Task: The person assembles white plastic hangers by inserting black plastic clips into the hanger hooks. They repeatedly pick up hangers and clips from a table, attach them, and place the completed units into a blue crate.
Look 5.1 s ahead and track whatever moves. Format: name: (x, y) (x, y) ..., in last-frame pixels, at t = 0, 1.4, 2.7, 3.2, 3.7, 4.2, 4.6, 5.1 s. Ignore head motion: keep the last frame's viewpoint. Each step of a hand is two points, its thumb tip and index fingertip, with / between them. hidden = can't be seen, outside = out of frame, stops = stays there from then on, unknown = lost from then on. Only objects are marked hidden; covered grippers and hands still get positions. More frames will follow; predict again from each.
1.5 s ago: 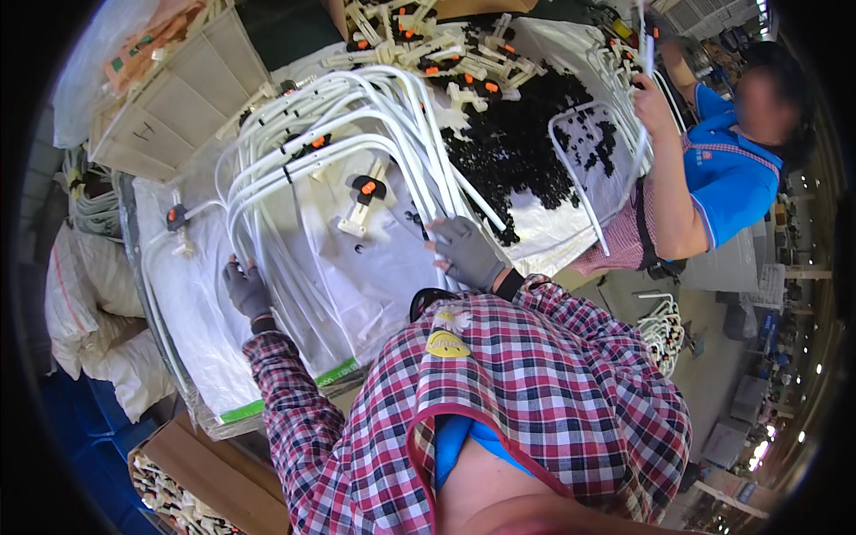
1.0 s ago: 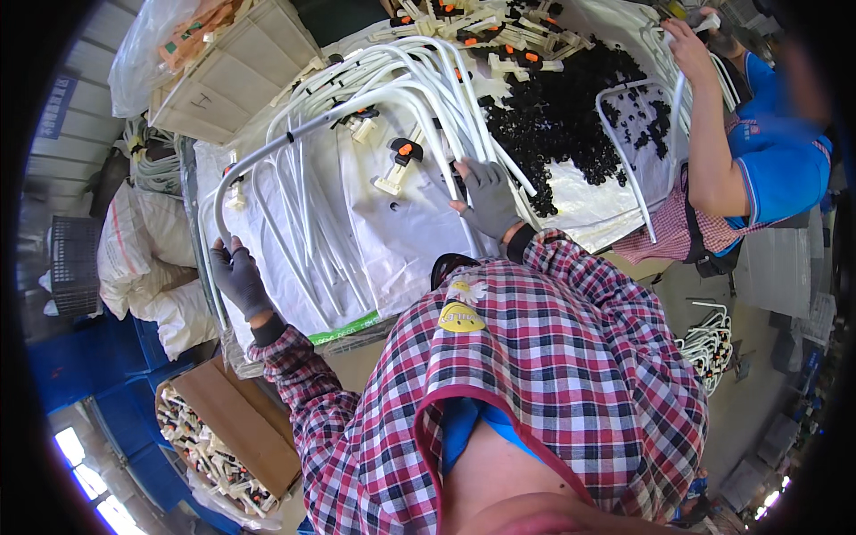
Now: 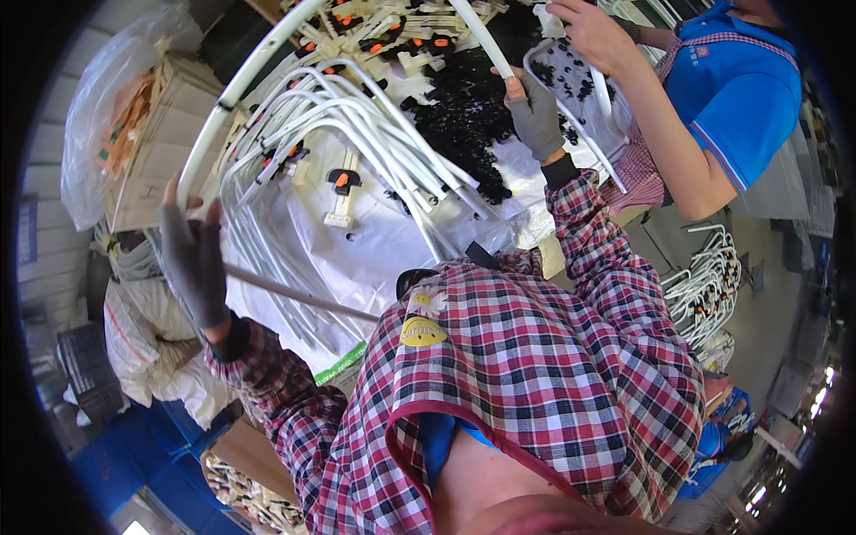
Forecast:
white U-shaped tube: (235, 91) (211, 204) (425, 99) (288, 168) (206, 218) (201, 208) (197, 215) (302, 118)
cream clamp with orange knob: hidden hidden (485, 38) (478, 52) (533, 104) (495, 111) (467, 100) (391, 9)
left hand: (216, 204)/(180, 174) (220, 251)/(218, 240) (360, 159)/(341, 128) (282, 211)/(277, 198) (217, 267)/(223, 265) (211, 243)/(211, 234) (212, 248)/(193, 233) (293, 165)/(261, 125)
right hand: (508, 80)/(496, 72) (479, 142)/(481, 127) (372, 175)/(369, 162) (479, 56)/(486, 66) (546, 92)/(532, 91) (510, 101)/(500, 98) (480, 108)/(463, 97) (357, 28)/(369, 36)

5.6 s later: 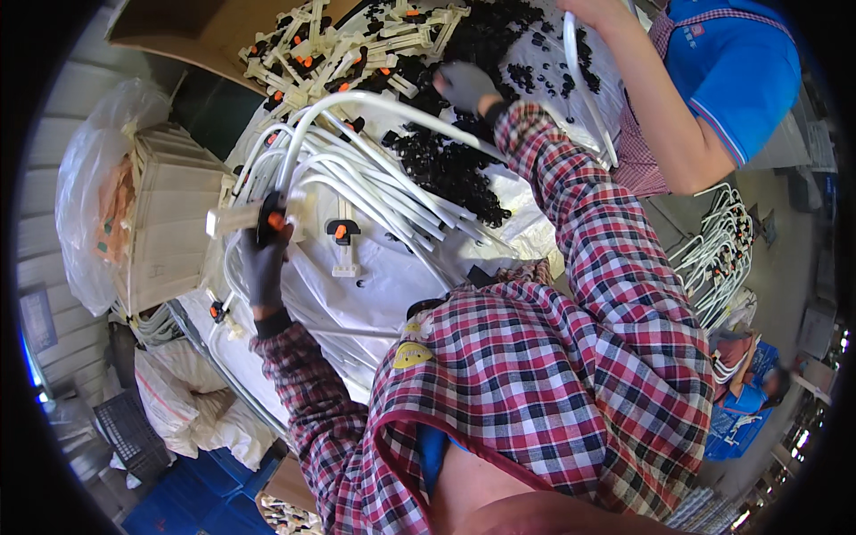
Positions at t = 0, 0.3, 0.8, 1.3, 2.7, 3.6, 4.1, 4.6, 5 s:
white U-shaped tube: (282, 187) (248, 247) (225, 262) (212, 264) (312, 178) (342, 147) (325, 174) (345, 146) (372, 145)
cream clamp with orange knob: (267, 219) (240, 273) (224, 291) (213, 297) (286, 187) (309, 164) (295, 188) (312, 177) (336, 164)
small black plastic clip: hidden (466, 123) (472, 150) (474, 144) (331, 166) (348, 132) (336, 159) (351, 156) (368, 153)
left hand: (286, 224)/(273, 211) (256, 274)/(246, 268) (236, 287)/(226, 278) (226, 293)/(213, 278) (299, 199)/(304, 185) (331, 179)/(322, 168) (315, 210)/(326, 175) (332, 202)/(321, 139) (351, 201)/(346, 136)
right hand: (435, 85)/(443, 83) (461, 130)/(462, 123) (483, 138)/(476, 141) (469, 144)/(464, 142) (332, 147)/(330, 143) (359, 153)/(355, 127) (352, 156)/(350, 133) (449, 169)/(442, 148) (479, 160)/(487, 153)

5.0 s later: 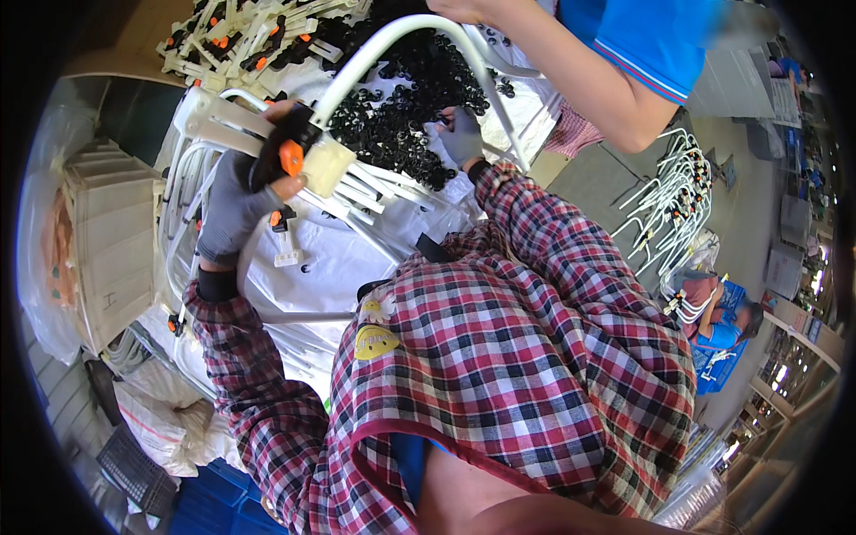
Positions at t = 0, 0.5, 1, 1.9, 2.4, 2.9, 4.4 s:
white U-shaped tube: (320, 120) (322, 117) (256, 152) (266, 142) (258, 137) hidden (163, 375)
cream clamp with orange knob: (278, 147) (284, 142) (230, 159) (240, 148) (256, 120) (91, 420) (161, 349)
small black plastic clip: (316, 130) (318, 125) (274, 134) hidden hidden hidden hidden
small black plastic clip: hidden hidden (391, 125) (289, 104) hidden hidden hidden
left hand: (300, 185)/(291, 113) (304, 171)/(297, 114) (245, 175)/(254, 133) (270, 164)/(275, 120) (264, 252)/(242, 234) (219, 302)/(185, 308) (194, 321)/(194, 321)
right hand: (435, 127)/(443, 119) (442, 121)/(443, 120) (377, 132)/(379, 124) (288, 118)/(292, 94) (456, 115)/(464, 112) (327, 306)/(300, 291) (361, 210)/(364, 201)

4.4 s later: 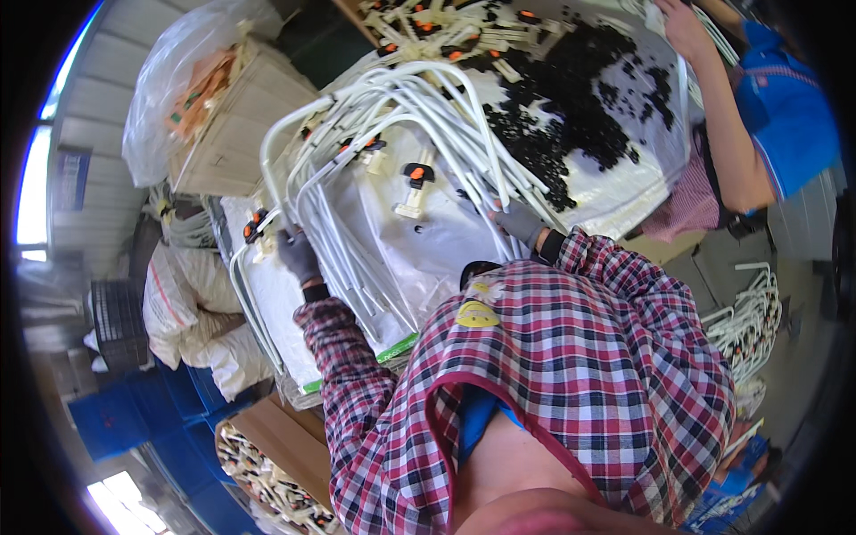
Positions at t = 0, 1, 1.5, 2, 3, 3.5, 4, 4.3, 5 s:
white U-shaped tube: (314, 107) (311, 158) (289, 179) (279, 187) (325, 170) (276, 213) (293, 174) (297, 171) (442, 105)
cream clamp with orange knob: (417, 177) (417, 177) (417, 177) (417, 177) (422, 189) (459, 179) (585, 147) (567, 135) (410, 114)
left hand: (301, 227)/(300, 228) (309, 211)/(312, 203) (295, 225)/(296, 218) (288, 235)/(290, 226) (325, 198)/(317, 187) (292, 264)/(294, 259) (295, 204)/(299, 196) (299, 198)/(294, 182) (427, 137)/(421, 125)
right hand: (490, 213)/(495, 208) (583, 123)/(583, 112) (562, 152)/(552, 142) (548, 147)/(541, 146) (424, 186)/(425, 177) (470, 172)/(469, 171) (604, 148)/(598, 136) (597, 144)/(574, 130) (491, 51)/(465, 19)

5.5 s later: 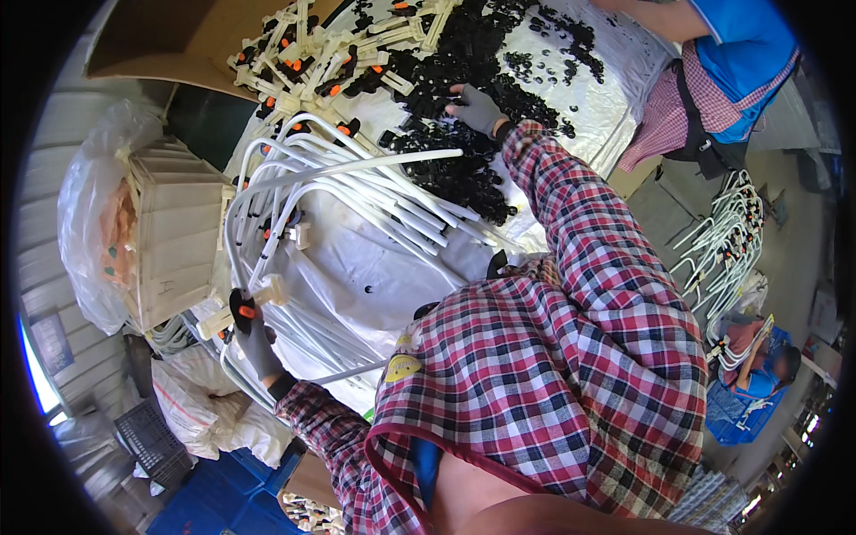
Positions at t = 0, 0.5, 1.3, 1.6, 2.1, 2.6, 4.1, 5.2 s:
white U-shaped tube: (235, 272) (230, 273) (279, 183) (331, 154) (343, 131) (343, 128) (350, 120) (342, 140)
cream clamp with orange knob: (241, 308) (236, 305) (263, 202) (305, 172) (319, 154) (320, 148) stops
small black plastic clip: hidden (454, 141) (383, 144) (332, 149) (341, 140) (344, 138) hidden hidden
left hand: (253, 306)/(252, 304) (249, 302)/(241, 295) (273, 220)/(277, 196) (319, 210)/(316, 153) (333, 178)/(327, 142) (337, 170)/(332, 136) (333, 159)/(331, 133) (329, 183)/(313, 144)
right hand: (449, 110)/(452, 100) (463, 137)/(447, 134) (304, 126)/(308, 110) (339, 150)/(338, 125) (480, 171)/(477, 164) (484, 148)/(479, 144) (364, 118)/(350, 109) (357, 117)/(358, 89)

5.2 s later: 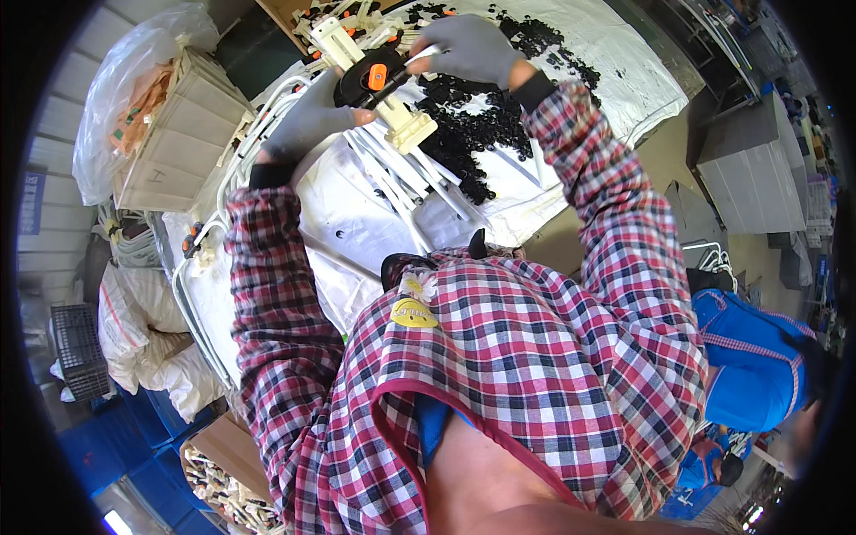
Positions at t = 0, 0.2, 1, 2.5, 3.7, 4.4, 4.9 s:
white U-shaped tube: (388, 88) (354, 94) (198, 258) (189, 267) hidden hidden hidden
white U-shaped tube: hidden hidden hidden (254, 163) (260, 131) (188, 190) (185, 195)
cream clamp with orange knob: (373, 80) (353, 81) (173, 253) (181, 273) (181, 273) hidden hidden
left hand: (369, 116)/(363, 77) (316, 170)/(300, 135) (229, 293)/(212, 286) (240, 258)/(237, 263) (244, 176)/(246, 172) (197, 244)/(197, 234) (200, 243)/(198, 228)
right hand: (419, 68)/(428, 44) (507, 117)/(514, 107) (414, 212)/(412, 201) (429, 199)/(428, 179) (523, 98)/(530, 87) (480, 138)/(485, 126) (467, 144)/(476, 144)

